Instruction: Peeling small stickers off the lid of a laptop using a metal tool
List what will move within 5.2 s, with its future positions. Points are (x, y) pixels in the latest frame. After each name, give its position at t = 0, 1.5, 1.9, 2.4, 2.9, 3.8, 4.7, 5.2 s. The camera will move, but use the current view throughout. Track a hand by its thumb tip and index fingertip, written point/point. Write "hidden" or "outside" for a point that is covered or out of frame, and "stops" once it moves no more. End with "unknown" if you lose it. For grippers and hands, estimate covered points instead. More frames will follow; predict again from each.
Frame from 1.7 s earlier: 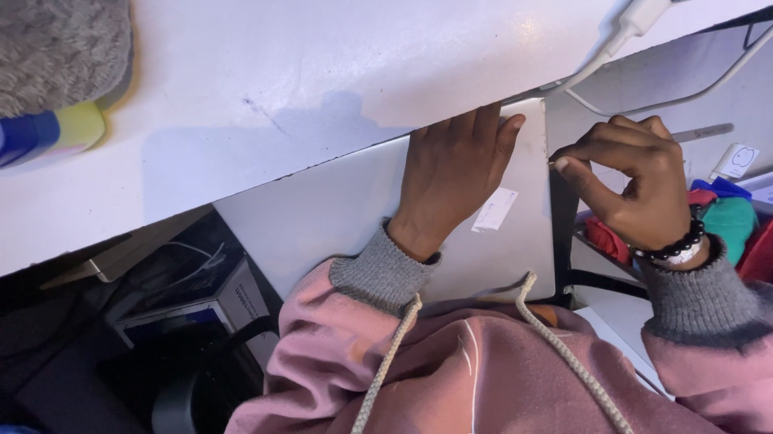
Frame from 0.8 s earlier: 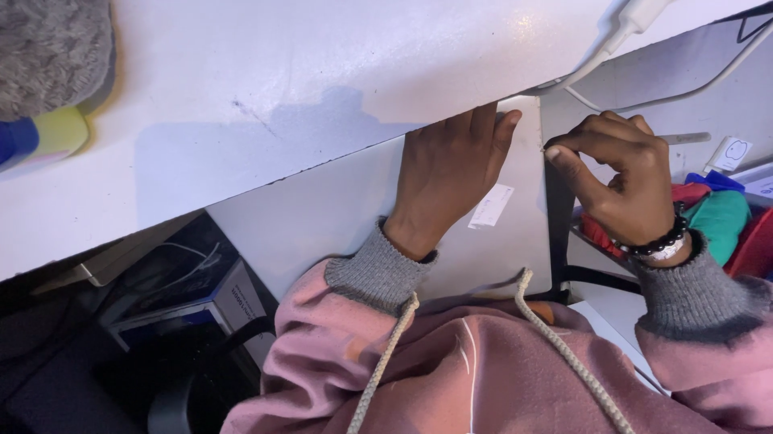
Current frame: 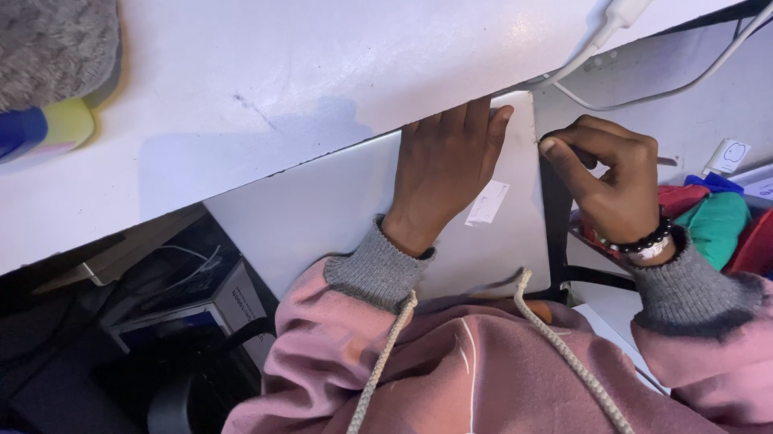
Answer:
thin metal tool: (608, 152) (607, 145) (612, 141) (624, 140) (612, 144) (630, 152) (664, 140) (625, 139)
left hand: (509, 109)/(478, 120) (512, 110)/(481, 121) (507, 111)/(482, 125) (511, 108)/(482, 124) (512, 110)/(482, 119) (529, 150)/(559, 132) (505, 138)/(517, 133) (472, 104)/(479, 90)
right hand: (545, 139)/(545, 155) (546, 142)/(545, 153) (549, 149)/(546, 150) (547, 147)/(547, 150) (546, 139)/(546, 146) (563, 141)/(565, 150) (576, 134)/(584, 138) (554, 143)/(556, 140)

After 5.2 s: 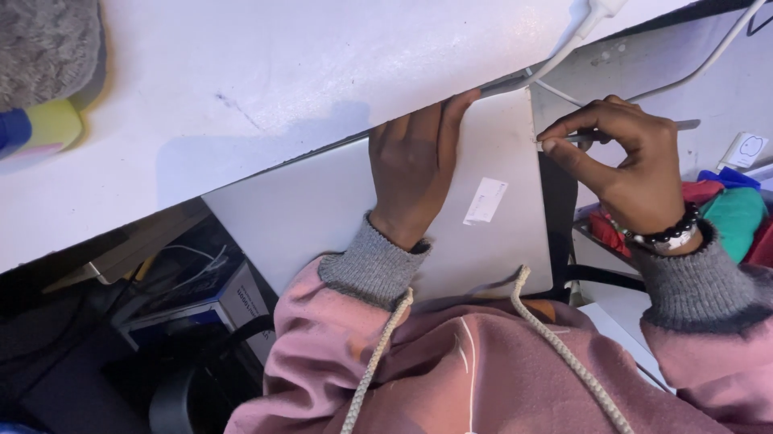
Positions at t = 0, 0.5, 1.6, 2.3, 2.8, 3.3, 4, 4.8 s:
thin metal tool: (618, 134) (599, 126) (624, 124) (662, 118) (656, 119) (654, 119) (650, 121) (630, 132)
left hand: (461, 102)/(468, 87) (462, 108)/(479, 77) (517, 147)/(538, 137) (487, 122)/(491, 113) (475, 104)/(481, 95) (495, 126)/(521, 96) (495, 125)/(522, 94) (518, 151)/(534, 142)

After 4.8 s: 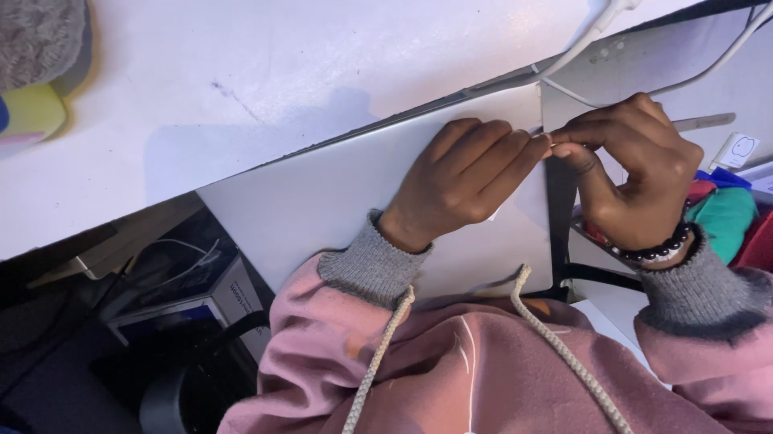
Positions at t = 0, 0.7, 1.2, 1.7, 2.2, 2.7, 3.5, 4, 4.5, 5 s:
thin metal tool: (640, 130) (637, 119) (650, 113) (635, 121) (618, 122) (608, 120) (614, 118) (615, 117) (618, 127) (626, 122)
left hand: (526, 148)/(542, 139) (506, 124)/(514, 118) (471, 97)/(496, 72) (528, 107)/(527, 66) (527, 108)/(529, 73) stops
right hand: (557, 138)/(555, 141) (569, 101)/(572, 104) (558, 89)/(558, 88) (559, 92)/(554, 85) (552, 87)/(550, 82) (553, 87)/(553, 84) (555, 93)/(555, 84) (555, 92)/(556, 81) (553, 86)/(556, 86) (557, 85)/(558, 87)

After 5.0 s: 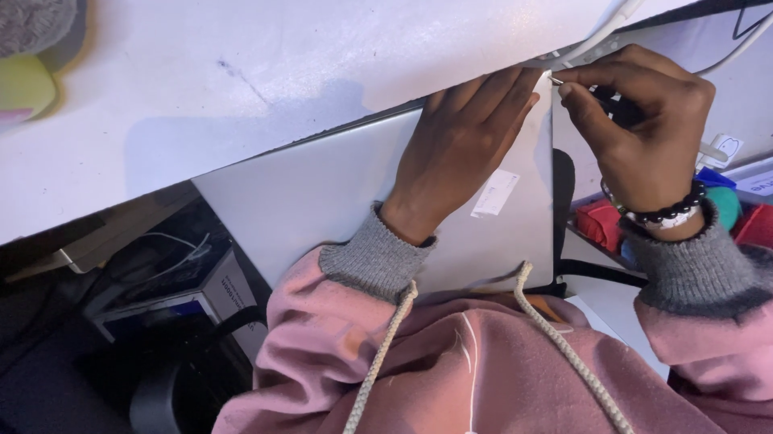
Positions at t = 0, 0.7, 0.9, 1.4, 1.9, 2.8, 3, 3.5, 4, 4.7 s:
thin metal tool: (633, 117) (628, 123) (623, 124) (619, 121) (626, 117) (662, 124) (665, 187) (616, 218) (610, 212) (592, 209)
silver HP laptop: (397, 201) (397, 201) (397, 202) (397, 201) (396, 201) (396, 205) (397, 207) (412, 205) (410, 200) (401, 200)
left hand: (532, 102)/(540, 65) (532, 100)/(541, 64) (532, 101)/(540, 65) (531, 102)/(540, 62) (531, 101)/(540, 61) (513, 101)/(539, 64) (490, 97)/(525, 70) (491, 182)/(513, 157) (488, 225)/(495, 195) (482, 217)/(490, 196)
right hand: (564, 78)/(565, 80) (564, 80)/(563, 80) (562, 77)/(561, 79) (560, 76)/(561, 75) (558, 81)/(560, 80) (621, 80)/(604, 72) (627, 149)/(603, 132) (587, 199)/(564, 182) (577, 195)/(558, 176) (560, 192)/(553, 160)

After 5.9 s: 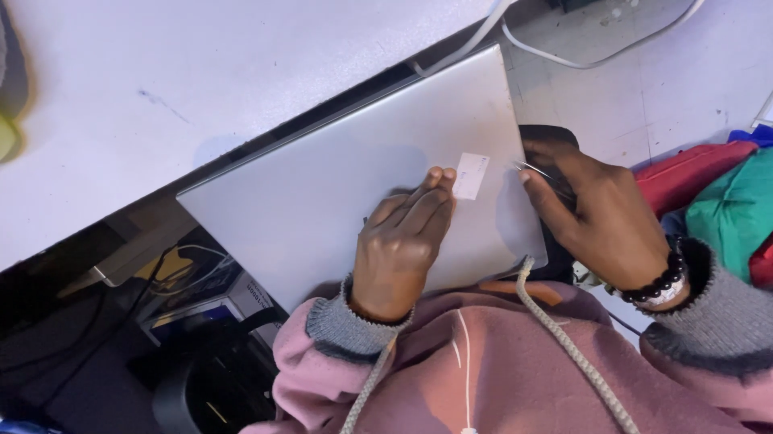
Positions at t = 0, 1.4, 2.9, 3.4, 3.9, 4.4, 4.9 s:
left hand: (447, 196)/(455, 191) (449, 197)/(453, 188) (451, 216)/(450, 192) (431, 199)/(449, 193) (441, 210)/(448, 201) (441, 198)/(452, 194) (445, 203)/(452, 195)
right hand: (528, 179)/(523, 144) (530, 180)/(524, 151) (532, 178)/(527, 156) stops

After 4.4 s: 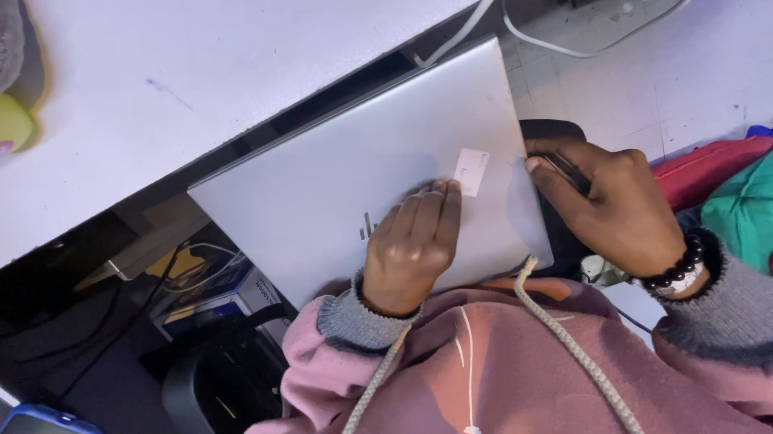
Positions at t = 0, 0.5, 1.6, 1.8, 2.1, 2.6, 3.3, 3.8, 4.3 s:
left hand: (441, 187)/(452, 183) (445, 191)/(452, 184) (446, 186)/(452, 184) (443, 195)/(453, 183) (446, 195)/(454, 185) (443, 204)/(447, 187) (430, 206)/(452, 182) (430, 200)/(447, 181) (443, 196)/(456, 186)

